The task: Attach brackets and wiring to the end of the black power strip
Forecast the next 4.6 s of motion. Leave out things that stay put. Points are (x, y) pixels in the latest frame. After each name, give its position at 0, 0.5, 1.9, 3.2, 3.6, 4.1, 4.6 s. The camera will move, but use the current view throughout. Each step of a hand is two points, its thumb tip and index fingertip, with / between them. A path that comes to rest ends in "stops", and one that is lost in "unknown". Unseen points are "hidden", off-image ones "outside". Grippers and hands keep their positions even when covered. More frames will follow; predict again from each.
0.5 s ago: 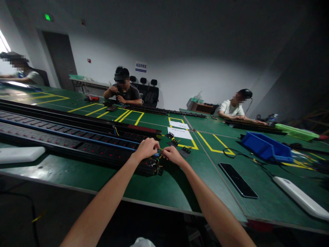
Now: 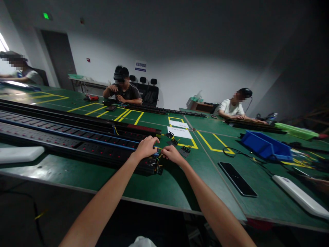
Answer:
right hand: (162, 152)/(163, 156) (162, 152)/(163, 156) (162, 151)/(162, 150) stops

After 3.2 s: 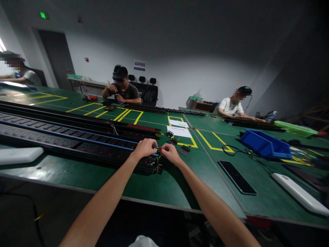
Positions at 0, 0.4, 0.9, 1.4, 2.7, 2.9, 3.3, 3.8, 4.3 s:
right hand: (161, 151)/(161, 151) (160, 151)/(161, 151) (160, 150)/(161, 150) (161, 150)/(161, 149) (159, 150)/(160, 146) (160, 150)/(161, 148) (160, 149)/(159, 148) (163, 145)/(161, 143) (162, 145)/(163, 151)

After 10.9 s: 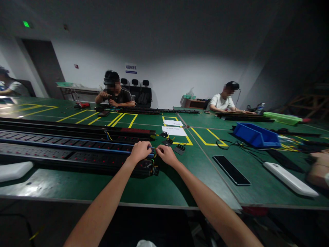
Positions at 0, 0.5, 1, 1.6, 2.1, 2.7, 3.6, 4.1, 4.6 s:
right hand: (157, 149)/(156, 153) (157, 149)/(156, 152) (157, 149)/(156, 152) (157, 149)/(156, 152) (157, 149)/(156, 152) (157, 149)/(156, 153) (156, 147)/(159, 156) (160, 143)/(160, 152) (178, 146)/(177, 146)

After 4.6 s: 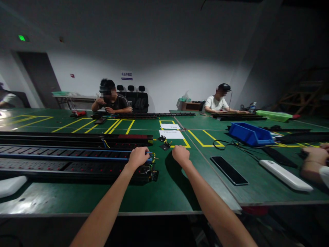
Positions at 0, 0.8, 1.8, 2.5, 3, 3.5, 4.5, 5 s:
black plastic terminal bracket: (175, 149) (169, 147) (167, 149) (169, 150) (169, 151) (168, 151) (161, 158) (160, 159)
left hand: (148, 154)/(149, 154) (148, 154)/(149, 154) (148, 154)/(149, 154) (148, 154)/(149, 154) (148, 154)/(149, 154) (148, 154)/(149, 154) (154, 154)/(149, 154) (155, 155)/(149, 154)
right hand: (176, 149)/(176, 150) (173, 148)/(170, 147) (169, 148)/(167, 148) (173, 150)/(170, 149) (174, 149)/(170, 149) (172, 153)/(169, 153) (164, 161)/(159, 158) (160, 168)/(158, 157)

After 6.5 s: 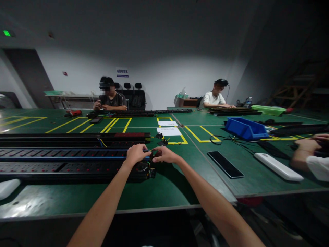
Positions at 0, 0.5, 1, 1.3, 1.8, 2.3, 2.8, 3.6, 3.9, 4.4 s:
right hand: (152, 161)/(150, 153) (154, 158)/(154, 150) (153, 157)/(157, 159) (154, 157)/(156, 159) (154, 157)/(157, 160) (154, 158)/(156, 161) (155, 158)/(155, 161) (160, 154)/(159, 150) stops

